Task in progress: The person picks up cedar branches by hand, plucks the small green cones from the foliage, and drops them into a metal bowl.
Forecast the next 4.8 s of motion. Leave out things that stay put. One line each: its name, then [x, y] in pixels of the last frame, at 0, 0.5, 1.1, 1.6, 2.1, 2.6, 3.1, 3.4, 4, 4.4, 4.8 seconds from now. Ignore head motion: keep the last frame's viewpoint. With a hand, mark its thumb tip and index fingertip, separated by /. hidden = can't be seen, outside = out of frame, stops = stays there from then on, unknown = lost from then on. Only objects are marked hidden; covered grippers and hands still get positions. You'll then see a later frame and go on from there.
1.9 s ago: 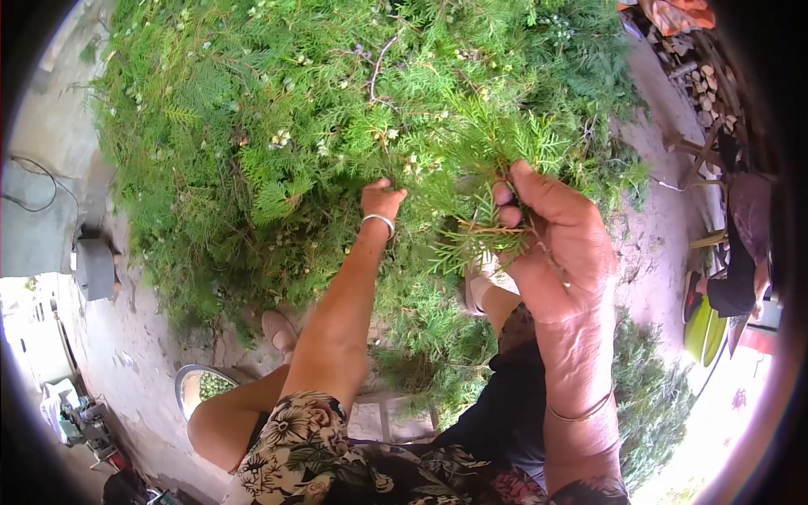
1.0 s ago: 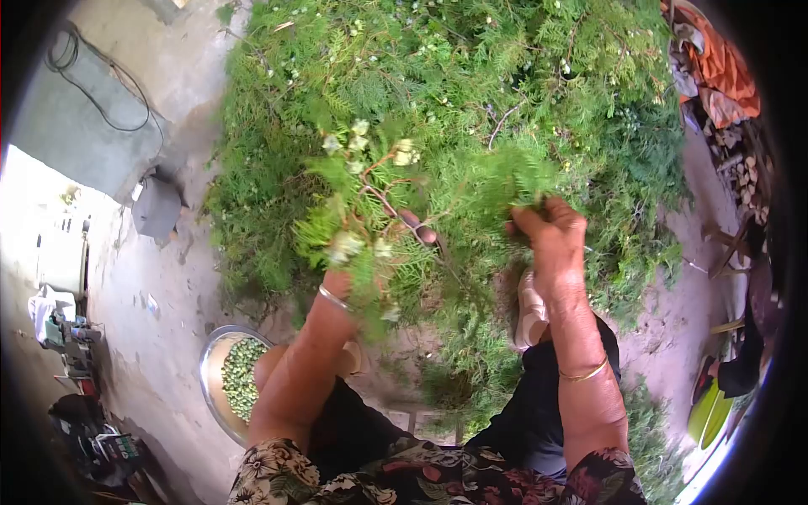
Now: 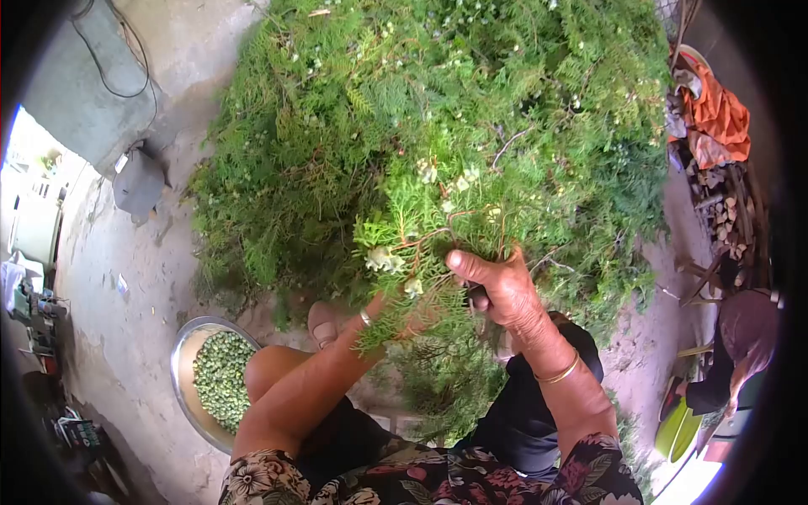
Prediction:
cedar branch with long curved stem: [436, 237] [469, 215] [460, 222] [446, 232] [473, 219] [461, 223] [472, 222] [446, 237] [441, 242] [442, 238] [439, 235]
handful of green cones: hidden hidden hidden [381, 240] [325, 221] [332, 220] [340, 219] [359, 252] [333, 232] [316, 218] [390, 238]
left hand: [421, 265]/[453, 258] [385, 221]/[380, 212] [427, 224]/[403, 195] [388, 220]/[387, 211] [321, 195]/[330, 187] [444, 258]/[433, 261] [327, 203]/[353, 194] [371, 213]/[385, 208] [403, 243]/[394, 218] [320, 198]/[332, 190] [411, 246]/[409, 228]
right hand: [450, 257]/[452, 261] [488, 216]/[491, 207] [465, 244]/[465, 240] [459, 251]/[467, 238] [493, 229]/[502, 231] [473, 237]/[480, 240] [492, 237]/[502, 228] [466, 256]/[468, 248] [450, 278]/[439, 262] [466, 262]/[463, 251] [451, 268]/[447, 256]

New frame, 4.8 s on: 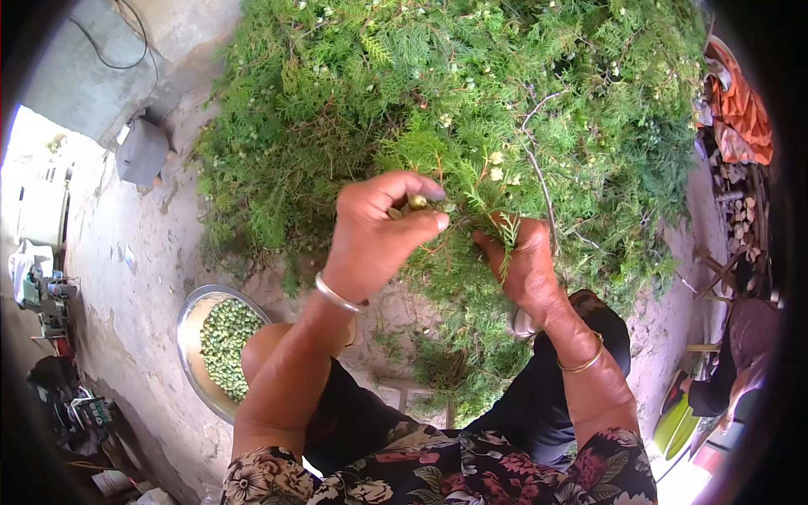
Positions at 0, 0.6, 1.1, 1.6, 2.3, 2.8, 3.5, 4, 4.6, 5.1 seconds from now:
cedar branch with long curved stem: [470, 202] [474, 194] [470, 198] [485, 196] [479, 208] [488, 229] [511, 228] [475, 248] [513, 241] [498, 229]
handful of green cones: [414, 205] [448, 230] [439, 239] [430, 249] [396, 206] hidden hidden hidden hidden hidden
left hand: [440, 216]/[439, 193] [459, 241]/[456, 215] [472, 258]/[469, 241] [456, 212]/[456, 201] [384, 167]/[408, 178] [201, 331]/[193, 311] [338, 239]/[338, 217] [425, 232]/[423, 195] [415, 234]/[428, 206] [505, 270]/[494, 250]
right hand: [482, 241]/[478, 227] [480, 226]/[483, 222] [471, 244]/[488, 224] [485, 227]/[502, 224] [482, 235]/[494, 236] [513, 198]/[502, 207] [527, 226]/[492, 223] [448, 248]/[457, 224] [522, 225]/[489, 214] [514, 217]/[486, 225]

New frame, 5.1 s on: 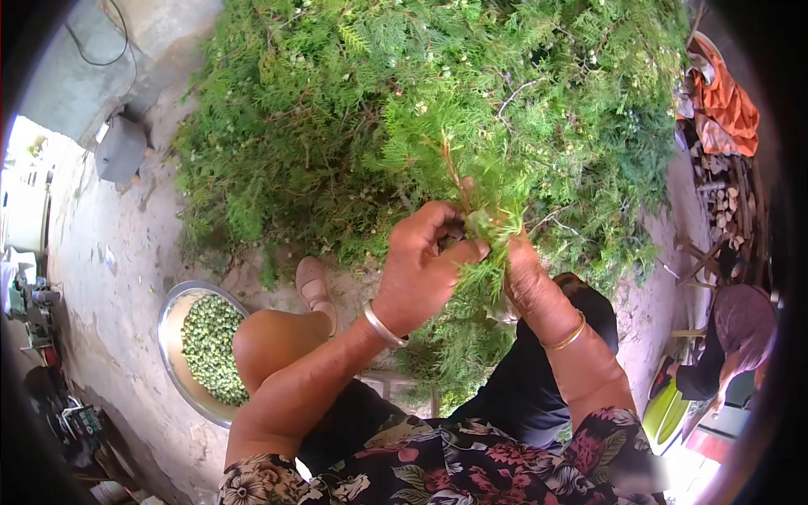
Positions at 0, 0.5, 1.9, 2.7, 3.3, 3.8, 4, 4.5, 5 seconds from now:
cedar branch with long curved stem: [475, 208] [460, 213] [449, 215] [453, 216] [489, 196] [487, 193] [443, 227] [444, 243] [433, 249]
handful of green cones: hidden hidden hidden hidden [301, 200] [364, 230] [340, 226] hidden hidden
left hand: [483, 247]/[471, 227] [427, 236]/[432, 225] [440, 268]/[440, 243] [432, 243]/[429, 236] [290, 171]/[308, 171] [349, 177]/[376, 211] [330, 171]/[348, 190] [391, 212]/[387, 194] [401, 255]/[400, 229]
right hand: [491, 194]/[463, 206] [460, 182]/[460, 218] [460, 185]/[474, 212] [461, 187]/[470, 209] [521, 159]/[490, 168] [469, 179]/[467, 200] [464, 190]/[467, 181] [433, 234]/[450, 205] [440, 256]/[462, 219]

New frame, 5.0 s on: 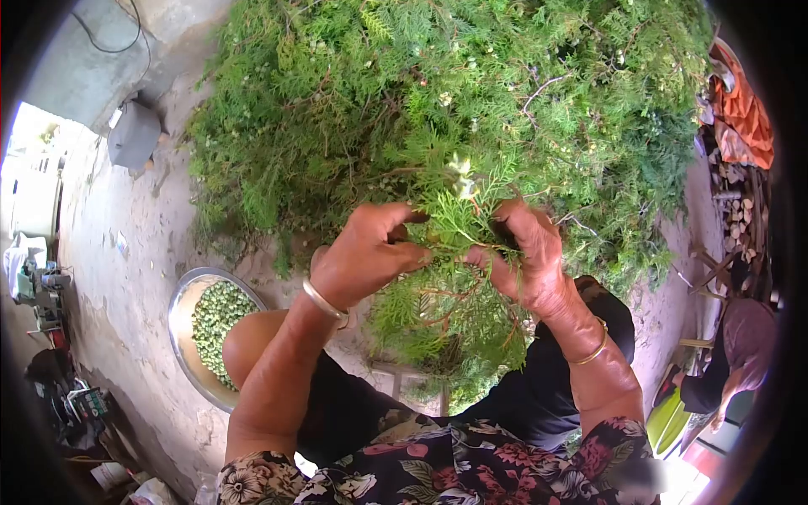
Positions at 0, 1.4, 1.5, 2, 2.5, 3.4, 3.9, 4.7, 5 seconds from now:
cedar branch with long curved stem: [460, 250] [448, 254] [448, 253] [460, 256] [458, 261] [451, 258] [446, 266] [458, 274] [493, 208]
handful of green cones: hidden hidden hidden [373, 216] [368, 216] [358, 214] [377, 227] [407, 248] [348, 228]
left hand: [425, 253]/[425, 226] [409, 240]/[408, 235] [411, 234]/[408, 229] [360, 179]/[383, 202] [437, 234]/[445, 226] [355, 182]/[374, 180] [416, 233]/[407, 215] [415, 264]/[415, 250] [340, 209]/[358, 201]
right hand: [466, 257]/[492, 220] [464, 257]/[463, 221] [464, 251]/[462, 217] [482, 244]/[485, 215] [476, 247]/[480, 220] [484, 253]/[474, 218] [479, 258]/[460, 224] [492, 260]/[466, 223] [523, 184]/[518, 174]

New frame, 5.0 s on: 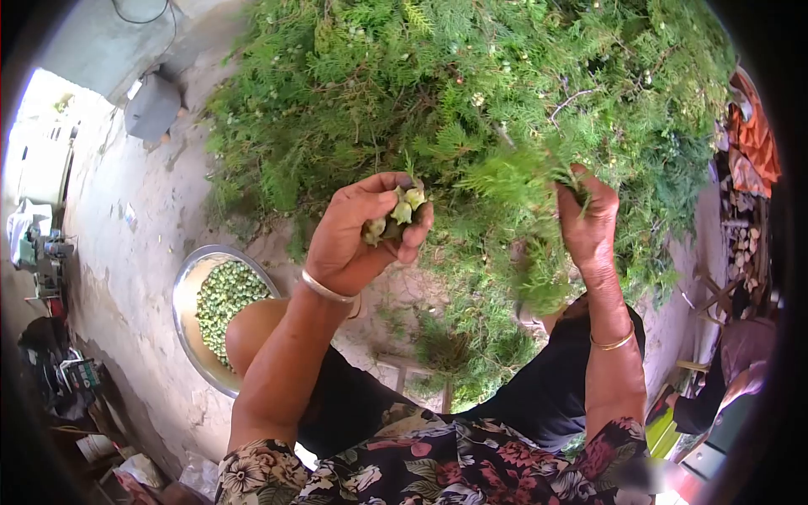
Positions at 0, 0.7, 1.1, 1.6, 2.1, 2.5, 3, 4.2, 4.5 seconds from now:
cedar branch with long curved stem: [528, 208] [512, 232] [524, 239] [587, 240] [592, 237] [560, 202] [583, 228] [628, 280] [624, 303]
handful of green cones: [396, 211] hidden hidden [322, 199] hidden hidden hidden hidden hidden
left hand: [392, 192]/[408, 186] [480, 227]/[490, 220] [484, 232]/[482, 232] [324, 175]/[327, 161] [191, 294]/[187, 295] [220, 287]/[202, 281] [512, 311]/[494, 277] [192, 377]/[160, 351] [379, 445]/[348, 425]
right hand: [558, 188]/[553, 178] [488, 221]/[490, 214] [504, 226]/[508, 225] [588, 160]/[599, 205] [602, 161]/[608, 190] [598, 162]/[587, 154] [622, 198]/[608, 189] [688, 260]/[684, 239] [699, 282]/[706, 261]

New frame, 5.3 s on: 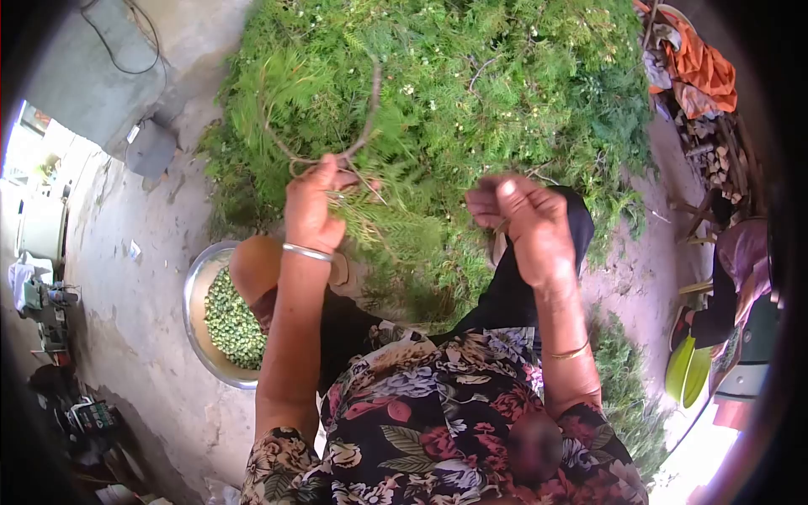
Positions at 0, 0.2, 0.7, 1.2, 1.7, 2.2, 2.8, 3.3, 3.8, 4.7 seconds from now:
cedar branch with long curved stem: [353, 177] [370, 189] [427, 225] [456, 224] [430, 235] [530, 241] hidden hidden hidden hidden
short cedar sprig with cones: hidden hidden hidden hidden hidden hidden hidden hidden [447, 215] [429, 132]
left hand: [331, 154]/[345, 157] [323, 152]/[346, 155] [377, 137]/[415, 148] [414, 296]/[426, 288] [369, 203]/[407, 198] [397, 245]/[403, 250] [403, 256]/[407, 258] [402, 216]/[402, 217] [446, 219]/[442, 212] [432, 133]/[445, 136]
right hand: [499, 186]/[483, 180] [450, 235]/[460, 202] [435, 191]/[425, 185] [475, 148]/[469, 149] [467, 277]/[457, 252] [585, 217]/[573, 214] [714, 420]/[713, 413] [516, 109]/[507, 114] [513, 95]/[500, 101] [465, 132]/[449, 117]

